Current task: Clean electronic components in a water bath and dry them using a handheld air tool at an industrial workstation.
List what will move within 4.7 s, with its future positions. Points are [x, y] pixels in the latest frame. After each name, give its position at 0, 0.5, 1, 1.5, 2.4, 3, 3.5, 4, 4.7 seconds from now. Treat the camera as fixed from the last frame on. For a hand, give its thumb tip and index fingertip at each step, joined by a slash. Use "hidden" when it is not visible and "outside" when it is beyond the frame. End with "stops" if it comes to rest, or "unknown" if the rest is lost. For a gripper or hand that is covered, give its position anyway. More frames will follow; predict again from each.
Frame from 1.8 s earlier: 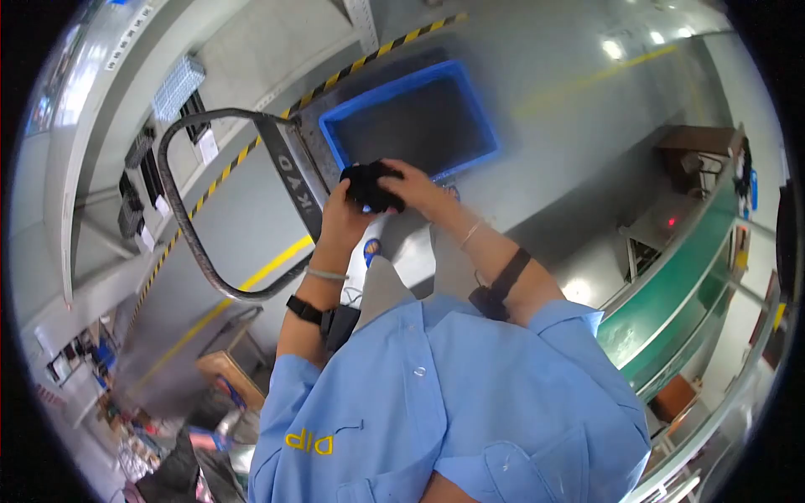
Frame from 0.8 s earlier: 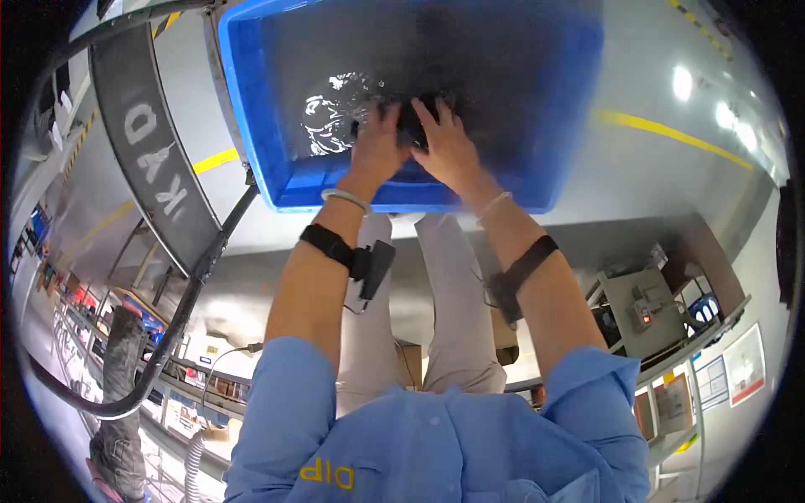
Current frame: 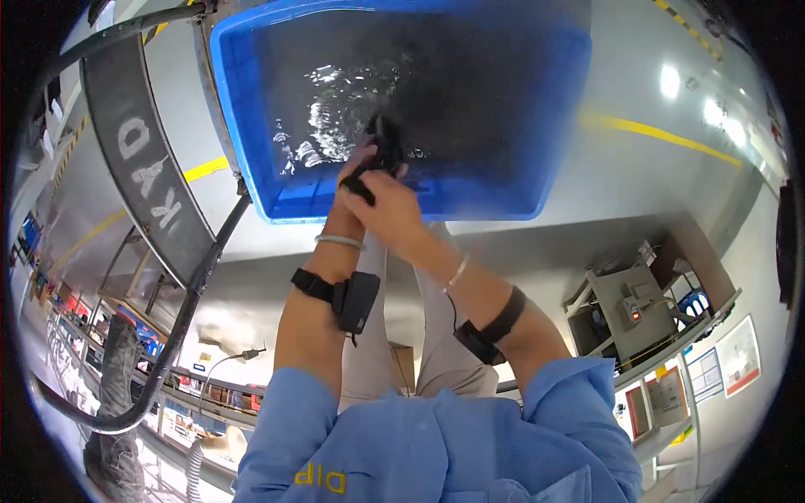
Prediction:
black cloth: [381, 153] [417, 121] [402, 120] [433, 114] [418, 128] [453, 164] [422, 182] [429, 183] [471, 161]
left hand: [355, 146]/[370, 137] [377, 129]/[367, 128] [333, 160]/[338, 155] [409, 95]/[416, 97] [401, 111]/[415, 109] [423, 136]/[439, 130] [397, 140]/[431, 133] [409, 127]/[441, 125] [507, 133]/[499, 119]
right hand: [351, 190]/[364, 177] [459, 116]/[474, 108] [463, 149]/[467, 133] [448, 102]/[449, 98] [433, 115]/[438, 108] [486, 102]/[451, 99] [403, 194]/[406, 155] [414, 209]/[418, 193] [475, 140]/[487, 135]

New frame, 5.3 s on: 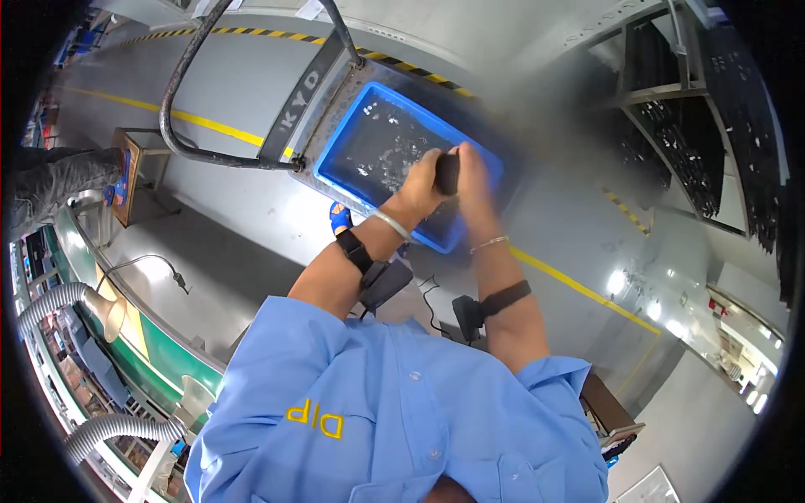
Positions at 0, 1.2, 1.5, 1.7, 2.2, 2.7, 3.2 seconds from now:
black cloth: [447, 174] [280, 172] [205, 209] [188, 223] [132, 231] [158, 270] [123, 254]
left hand: [437, 154]/[445, 160] [247, 165]/[256, 159] [193, 208]/[197, 197] [167, 253]/[167, 241] [155, 287]/[158, 284] [237, 385]/[239, 385] [137, 314]/[144, 305]
right hand: [460, 147]/[451, 156] [276, 150]/[269, 147] [191, 217]/[193, 210] [179, 221]/[181, 216] [120, 235]/[124, 231] [149, 295]/[161, 273] [118, 267]/[120, 252]

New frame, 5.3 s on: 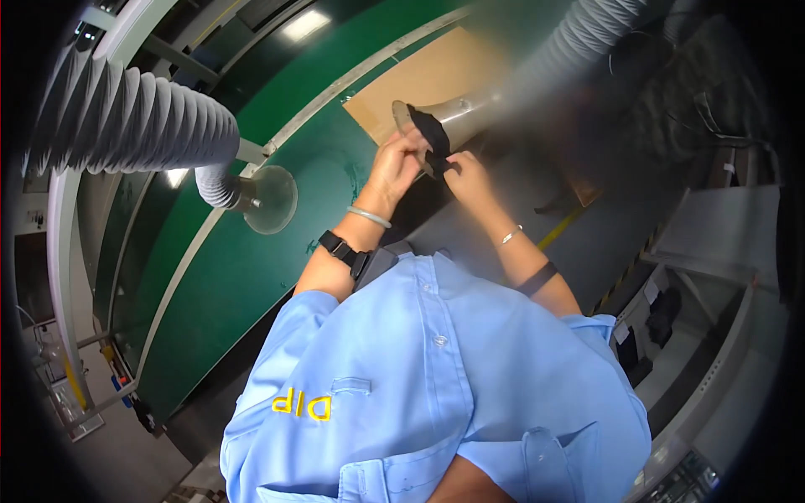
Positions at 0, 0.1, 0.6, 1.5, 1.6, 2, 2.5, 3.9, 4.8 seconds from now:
black cloth: [431, 141] [466, 169] [393, 105] [466, 127] [450, 129] [453, 120] [400, 85] [453, 140] [543, 123]
clear funnel hood on corrugated hose: [438, 128] [442, 130] [457, 107] [461, 106] [443, 110] [453, 110] [474, 99] [468, 96] [497, 100]
left hand: [416, 145]/[421, 123] [417, 147]/[425, 124] [429, 136]/[432, 114] [416, 131]/[421, 105] [408, 133]/[412, 108] [414, 130]/[416, 108] [433, 124]/[435, 108] [435, 105]/[434, 98] [350, 92]/[369, 92]
right hand: [450, 170]/[448, 160] [463, 177]/[463, 169] [401, 108]/[398, 94] [485, 154]/[487, 144] [478, 149]/[480, 140] [450, 122]/[468, 123] [407, 94]/[405, 80] [446, 150]/[463, 118] [532, 129]/[537, 98]

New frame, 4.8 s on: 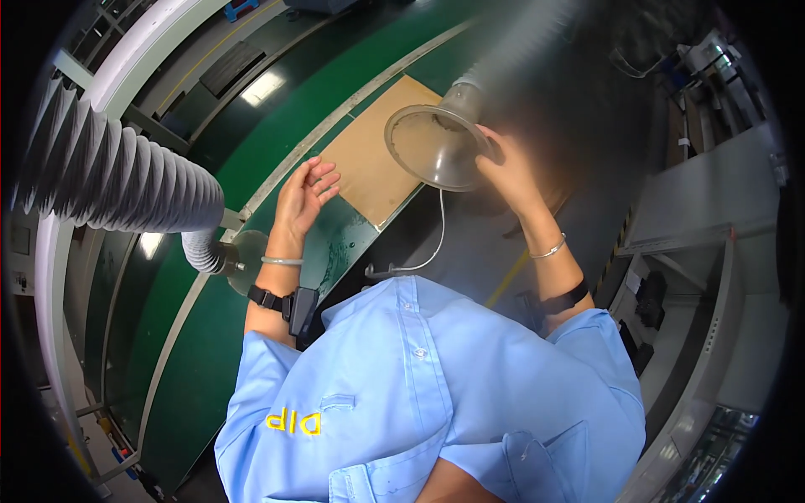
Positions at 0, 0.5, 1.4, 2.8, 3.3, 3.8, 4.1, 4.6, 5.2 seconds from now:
black cloth: [491, 151] [548, 133] [476, 132] [434, 117] [408, 99] [442, 117] [439, 104] [412, 67] [420, 83]
clear funnel hood on corrugated hose: [441, 142] [468, 121] [422, 130] [432, 104] [430, 106] [439, 100] [437, 82] [433, 87] [433, 89]
left hand: [308, 162]/[325, 159] [444, 99]/[471, 110] [392, 111]/[396, 93] [409, 94]/[400, 94] [409, 100]/[401, 96] [417, 83]/[402, 82] [415, 64]/[405, 66] [411, 80]/[412, 77] [399, 81]/[402, 72]
right hand: [482, 160]/[480, 129] [526, 142]/[517, 104] [458, 137]/[457, 107] [424, 113]/[428, 101] [415, 87]/[411, 72] [436, 142]/[438, 115] [436, 135]/[434, 111] [412, 89]/[412, 83] [403, 105]/[413, 88]

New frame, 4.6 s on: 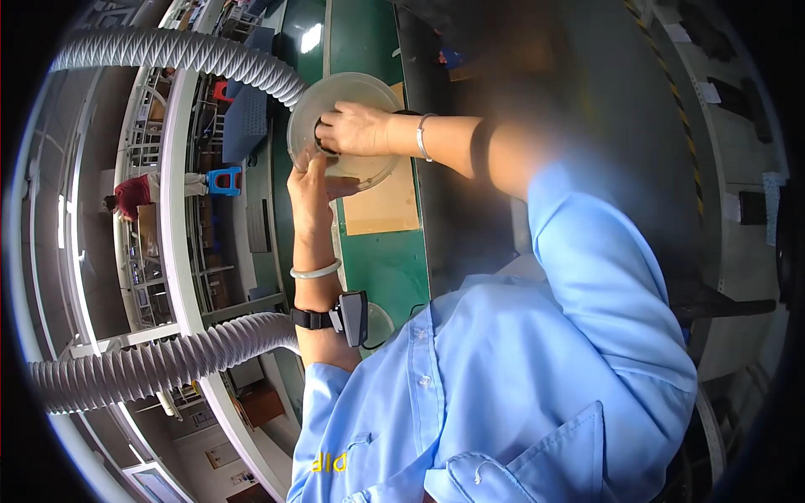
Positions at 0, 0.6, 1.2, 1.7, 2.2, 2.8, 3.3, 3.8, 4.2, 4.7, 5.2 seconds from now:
black cloth: [323, 135] [338, 136] [333, 125] [360, 136] [364, 141] [373, 175] [356, 157] [402, 165] [400, 133] [384, 138] [401, 142]
clear funnel hood on corrugated hose: [345, 130] [348, 128] [344, 135] [363, 137] [369, 146] [373, 156] [374, 151] [379, 147] [385, 143] [398, 142] [367, 128]
left hand: [320, 154]/[325, 145] [322, 157]/[322, 144] [325, 163]/[320, 151] [344, 163]/[339, 150] [348, 173]/[340, 157] [352, 180]/[346, 166] [356, 177]/[354, 167] [358, 173]/[355, 163] [364, 165]/[362, 156] [373, 163]/[371, 155] [353, 154]/[346, 141]
right hand: [341, 143]/[337, 139] [347, 159]/[339, 143] [335, 154]/[328, 141] [366, 150]/[368, 127] [348, 154]/[343, 133] [359, 160]/[355, 160] [352, 156]/[344, 145] [407, 166]/[396, 163] [366, 152]/[358, 140] [381, 157]/[383, 147] [409, 136]/[414, 116]

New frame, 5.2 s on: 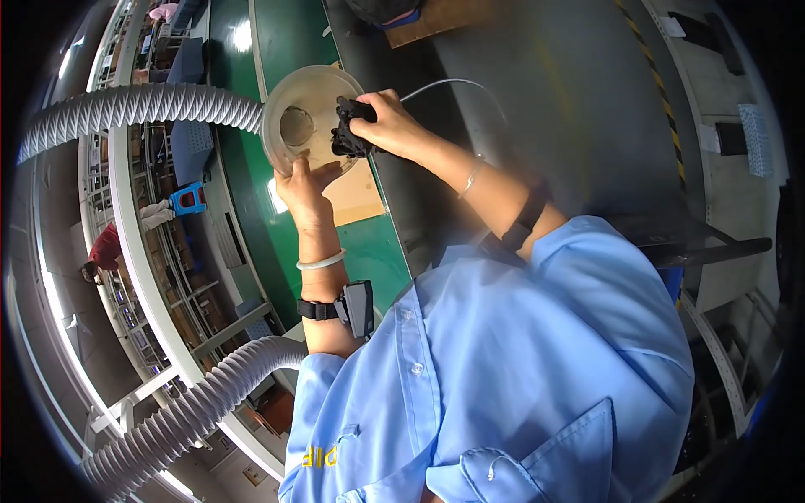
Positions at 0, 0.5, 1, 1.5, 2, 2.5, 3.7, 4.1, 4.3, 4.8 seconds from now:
black cloth: [352, 130] [323, 128] [341, 142] [338, 123] [359, 141] [345, 126] [360, 162] [349, 119] [348, 106] hidden
clear funnel hood on corrugated hose: [313, 123] [343, 120] [355, 128] [363, 119] [360, 125] [370, 124] [362, 131] [361, 125] [363, 118] [366, 128]
left hand: [305, 154]/[294, 142] [337, 149]/[322, 133] [340, 157]/[331, 142] [348, 144]/[341, 133] [347, 151]/[341, 141] [358, 150]/[350, 141] [344, 149]/[337, 141] [344, 144]/[336, 133] [348, 140]/[342, 127] [348, 146]/[348, 137]
right hand: [359, 121]/[361, 99] [326, 117]/[331, 114] [332, 132]/[325, 128] [345, 133]/[338, 116] [347, 134]/[348, 129] [345, 119]/[337, 117] [374, 165]/[367, 169] [361, 137]/[352, 128] [345, 129]/[339, 112] [343, 133]/[343, 119]

